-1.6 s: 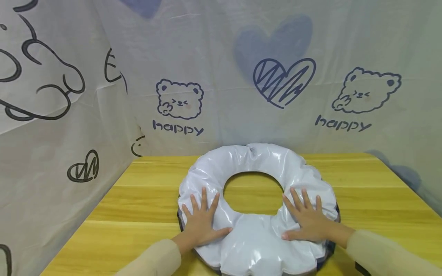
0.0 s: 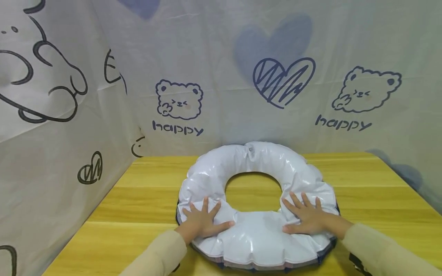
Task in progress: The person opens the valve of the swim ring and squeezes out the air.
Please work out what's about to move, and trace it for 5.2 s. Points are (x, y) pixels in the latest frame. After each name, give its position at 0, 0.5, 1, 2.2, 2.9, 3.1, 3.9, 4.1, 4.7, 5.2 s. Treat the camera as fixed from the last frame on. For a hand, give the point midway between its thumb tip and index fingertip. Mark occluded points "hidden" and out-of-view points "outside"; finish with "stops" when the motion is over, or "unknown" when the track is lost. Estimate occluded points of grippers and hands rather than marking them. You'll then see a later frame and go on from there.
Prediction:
left hand: (224, 209) (228, 217) (225, 214) (216, 199) (216, 201) (216, 201) (218, 210) (219, 213) (222, 220) (229, 226)
right hand: (279, 209) (287, 203) (283, 199) (260, 230) (259, 231) (259, 230) (289, 212) (292, 209) (299, 206) (304, 199)

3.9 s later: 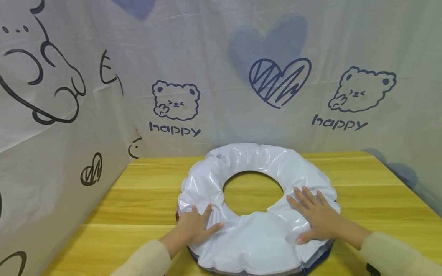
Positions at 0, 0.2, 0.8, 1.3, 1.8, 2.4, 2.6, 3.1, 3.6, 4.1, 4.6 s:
left hand: (215, 211) (216, 214) (219, 221) (226, 227) (232, 234) (221, 205) (216, 199) (223, 211) (225, 214) (225, 216) (235, 220)
right hand: (286, 213) (289, 210) (295, 207) (301, 199) (305, 194) (275, 199) (259, 217) (250, 230) (247, 231) (246, 233) (249, 230)

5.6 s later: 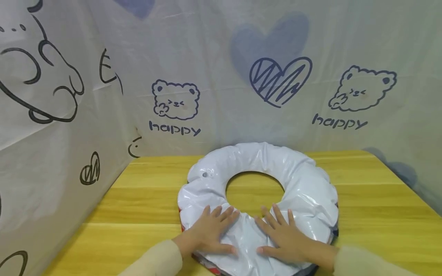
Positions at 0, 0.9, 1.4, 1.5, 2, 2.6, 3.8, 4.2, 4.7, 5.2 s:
left hand: (235, 223) (217, 209) (217, 211) (217, 211) (218, 215) (221, 227) (206, 199) (201, 188) (208, 195) (209, 199)
right hand: (253, 228) (252, 241) (252, 239) (254, 238) (265, 235) (283, 222) (280, 203) (245, 226) unknown

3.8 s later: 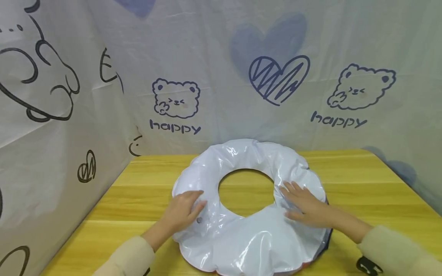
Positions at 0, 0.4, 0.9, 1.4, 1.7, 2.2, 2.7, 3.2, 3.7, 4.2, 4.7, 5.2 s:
white inflatable swim ring: (250, 207) (250, 207) (252, 206) (252, 206) (253, 206) (252, 206) (252, 206) (251, 207) (250, 207) (251, 206) (255, 207) (260, 206)
left hand: (205, 195) (200, 185) (208, 192) (208, 196) (206, 194) (210, 206) (210, 209) (211, 216) (213, 229) (222, 236) (236, 249) (244, 253)
right hand: (278, 200) (243, 222) unknown

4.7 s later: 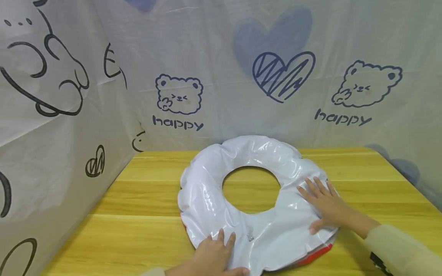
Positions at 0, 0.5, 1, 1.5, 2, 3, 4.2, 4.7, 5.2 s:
left hand: (238, 246) (245, 249) (231, 213) (237, 221) (247, 221) (225, 206) (206, 190) (205, 194) (211, 194)
right hand: (296, 204) (306, 199) (276, 215) (270, 225) (269, 224) (290, 208) (307, 176) (317, 183) (298, 180)

